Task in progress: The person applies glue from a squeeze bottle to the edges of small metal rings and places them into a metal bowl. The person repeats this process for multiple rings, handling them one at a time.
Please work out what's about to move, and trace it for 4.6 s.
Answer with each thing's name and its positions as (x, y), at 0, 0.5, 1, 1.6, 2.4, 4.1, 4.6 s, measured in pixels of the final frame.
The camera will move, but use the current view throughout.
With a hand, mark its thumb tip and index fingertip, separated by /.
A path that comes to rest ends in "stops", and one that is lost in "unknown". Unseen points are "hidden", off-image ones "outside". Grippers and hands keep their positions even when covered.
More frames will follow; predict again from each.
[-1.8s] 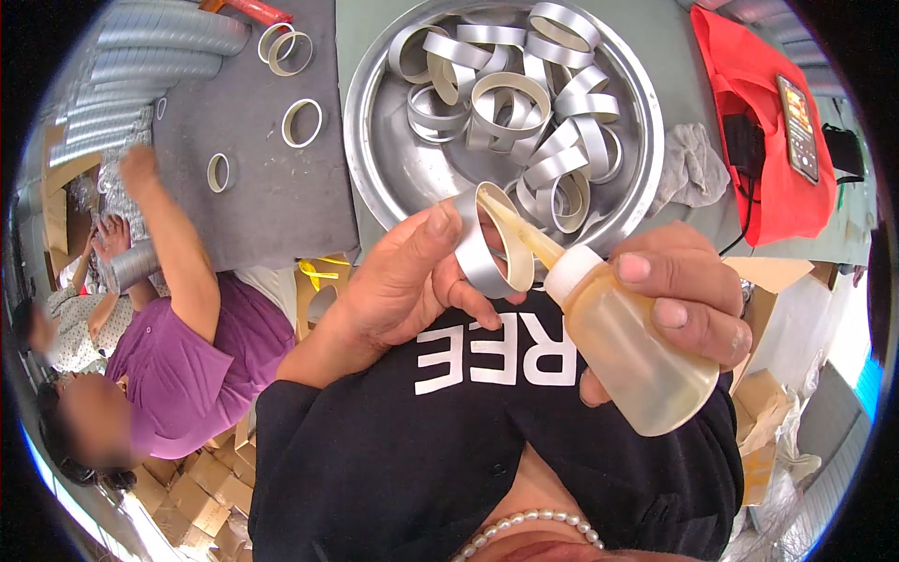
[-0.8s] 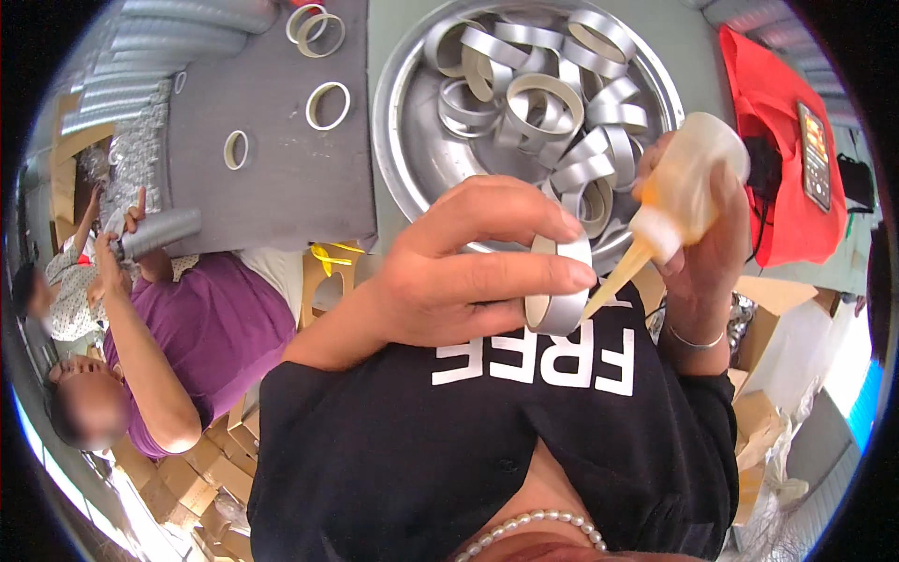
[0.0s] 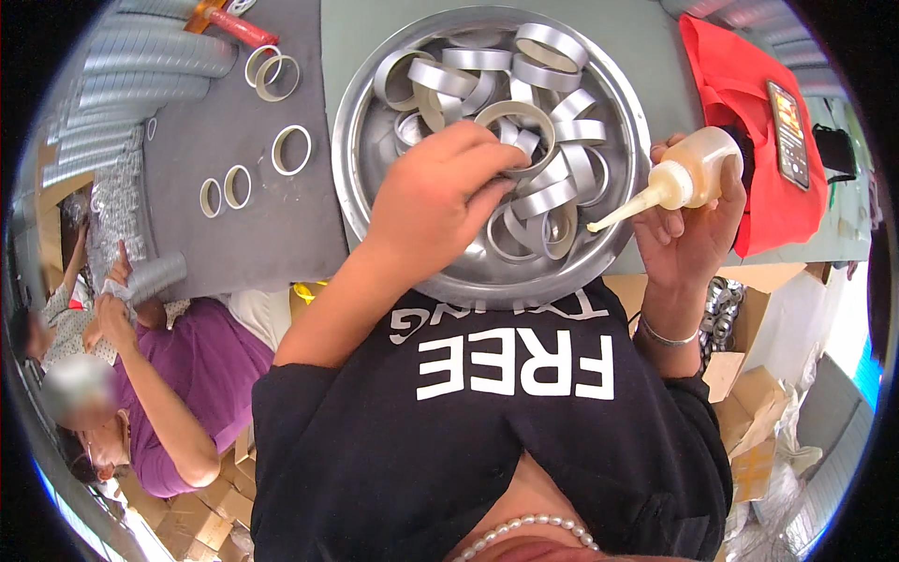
glue squeeze bottle: (694, 169) (689, 171) (726, 224) (610, 360) (699, 243) (685, 165) (687, 171)
silver metal ring: (514, 138) (493, 123) (506, 188) (505, 249) (545, 272) (263, 128) (263, 128)
left hand: (502, 182)/(527, 145) (498, 167)/(470, 73) (513, 243)/(509, 134) (455, 200)/(527, 222) (528, 284)/(561, 259) (457, 242)/(449, 185) (465, 231)/(439, 177)
right hand: (739, 168)/(673, 137) (737, 171)/(674, 137) (775, 264)/(736, 165) (566, 386)/(648, 339) (729, 253)/(681, 178) (731, 161)/(669, 132) (737, 170)/(668, 132)

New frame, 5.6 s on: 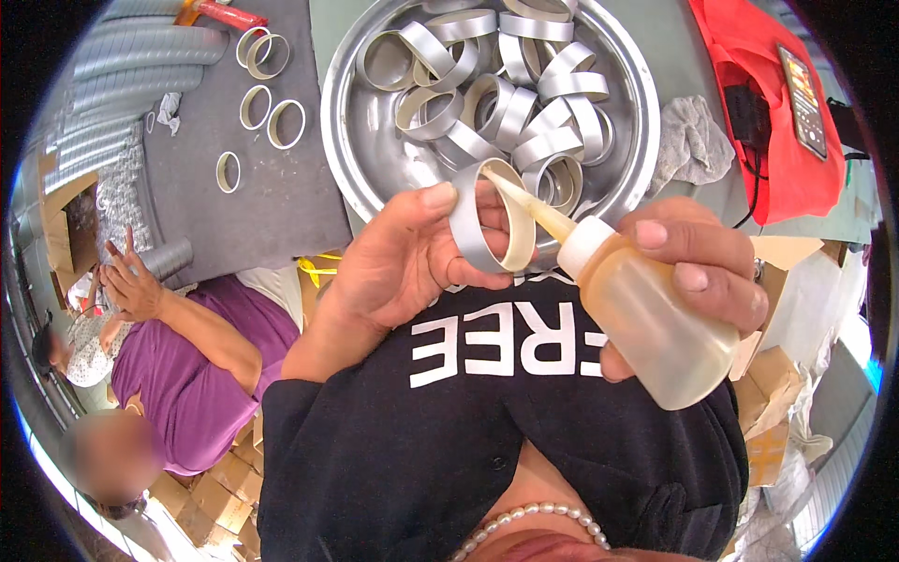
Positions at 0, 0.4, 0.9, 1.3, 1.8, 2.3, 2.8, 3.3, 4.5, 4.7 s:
glue squeeze bottle: (646, 316) (646, 302) (683, 219) (653, 107) (690, 113) (688, 116) (714, 134) (718, 134) (704, 124) (702, 134)
silver metal ring: (493, 216) (480, 201) (524, 241) (360, 193) (234, 156) (234, 156) (234, 156) (234, 156) hidden hidden
silver metal ring: hidden hidden hidden hidden hidden hidden (429, 129) (445, 132) (422, 159) (426, 159)
left hand: (442, 183)/(519, 191) (479, 255)/(476, 138) (485, 269)/(525, 231) (382, 221)/(319, 138) (375, 166)/(350, 114) (450, 171)/(451, 151) (427, 122)/(412, 82) (431, 139)/(440, 99) (421, 194)/(411, 118) (431, 189)/(409, 113)
right hand: (589, 377)/(696, 275) (593, 363)/(684, 251) (679, 215)/(668, 141) (690, 94)/(642, 103) (726, 108)/(678, 103) (724, 114)/(685, 108) (760, 137)/(699, 102) (764, 137)/(703, 101) (738, 124)/(697, 120) (749, 131)/(697, 106)

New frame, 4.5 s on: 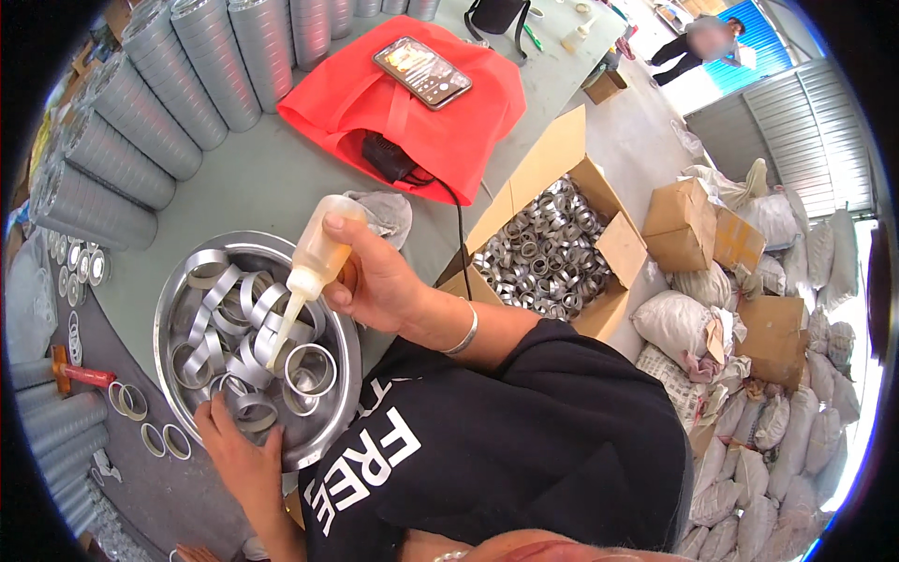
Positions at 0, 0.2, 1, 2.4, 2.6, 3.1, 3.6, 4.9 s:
glue squeeze bottle: (322, 249) (336, 247) (363, 273) (324, 346) (324, 295) (312, 270) (330, 265) (346, 245)
silver metal ring: (250, 413) (251, 412) (258, 407) (315, 406) (331, 402) (310, 412) hidden (153, 384)
silver metal ring: hidden hidden hidden (220, 416) (220, 416) (220, 416) hidden (256, 418)
left hand: (269, 432)/(222, 398) (270, 425)/(219, 396) (263, 431)/(233, 396) (315, 445)/(279, 422) (319, 439)/(303, 424) (318, 462)/(256, 408) (263, 413)/(210, 389) (289, 427)/(244, 392)
right hand: (338, 215)/(319, 250) (357, 199)/(319, 233) (398, 274)/(336, 225) (321, 369)/(297, 304) (312, 283)/(300, 287) (323, 221)/(283, 277) (350, 223)/(304, 253) (375, 206)/(313, 228)

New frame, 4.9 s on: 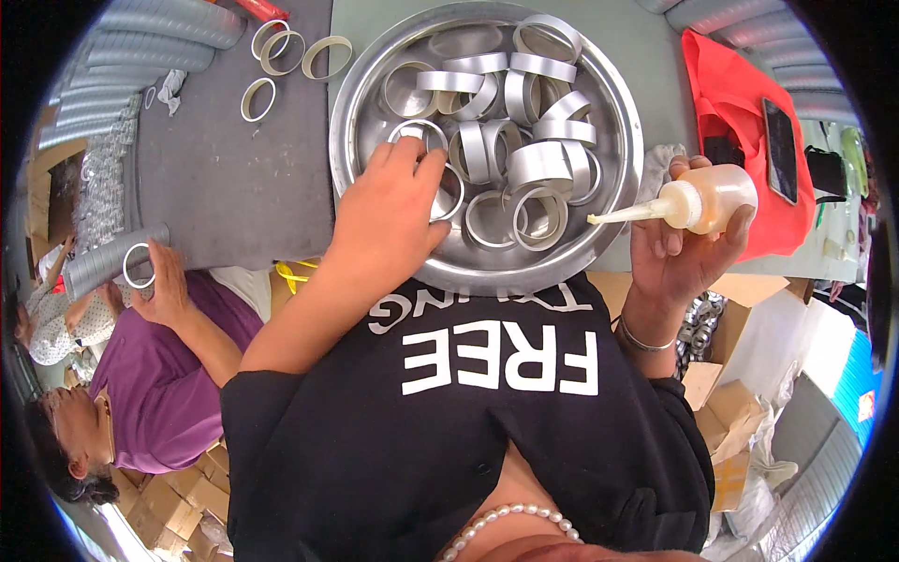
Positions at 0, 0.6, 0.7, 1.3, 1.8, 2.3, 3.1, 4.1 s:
glue squeeze bottle: (707, 200) (625, 342) (617, 339) (653, 309) (640, 174) (667, 163) (670, 173) (667, 173)
silver metal ring: (435, 192) (495, 238) (497, 242) (510, 247) (484, 271) (189, 121) stops
silver metal ring: (417, 143) (417, 143) (417, 143) (417, 143) (417, 143) (417, 143) (419, 178) (439, 178)
left hand: (438, 229)/(442, 158) (441, 184)/(517, 224) (449, 190)/(519, 225) (498, 290)/(522, 213) (480, 293)/(508, 237) (408, 189)/(392, 126) (404, 209)/(421, 148) (435, 218)/(426, 133)
right hand: (757, 218)/(697, 155) (573, 390)/(668, 317) (567, 384)/(659, 318) (611, 353)/(678, 252) (679, 149)/(619, 151) (696, 156)/(652, 144) (701, 170)/(650, 151) (697, 171)/(652, 155)

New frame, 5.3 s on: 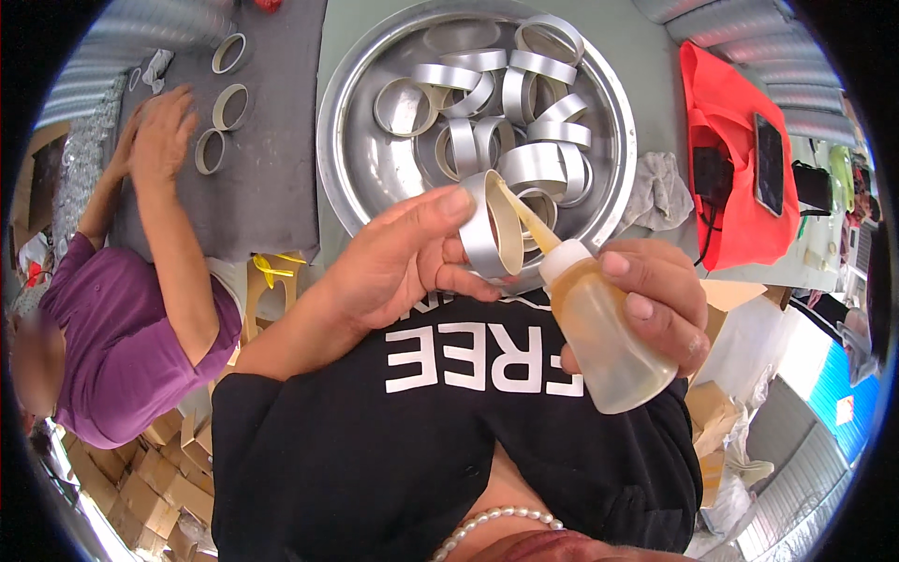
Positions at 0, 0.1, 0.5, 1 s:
glue squeeze bottle: (605, 330) (614, 329) (676, 284) (649, 177)
silver metal ring: (490, 225) (491, 225) (526, 244) (303, 105)
left hand: (453, 184)/(507, 201) (465, 205)/(501, 190) (499, 280)/(540, 212) (317, 134)/(282, 67)
right hand: (553, 348)/(640, 304) (563, 355)/(649, 301) (627, 333)/(692, 216) (685, 168)/(645, 160)

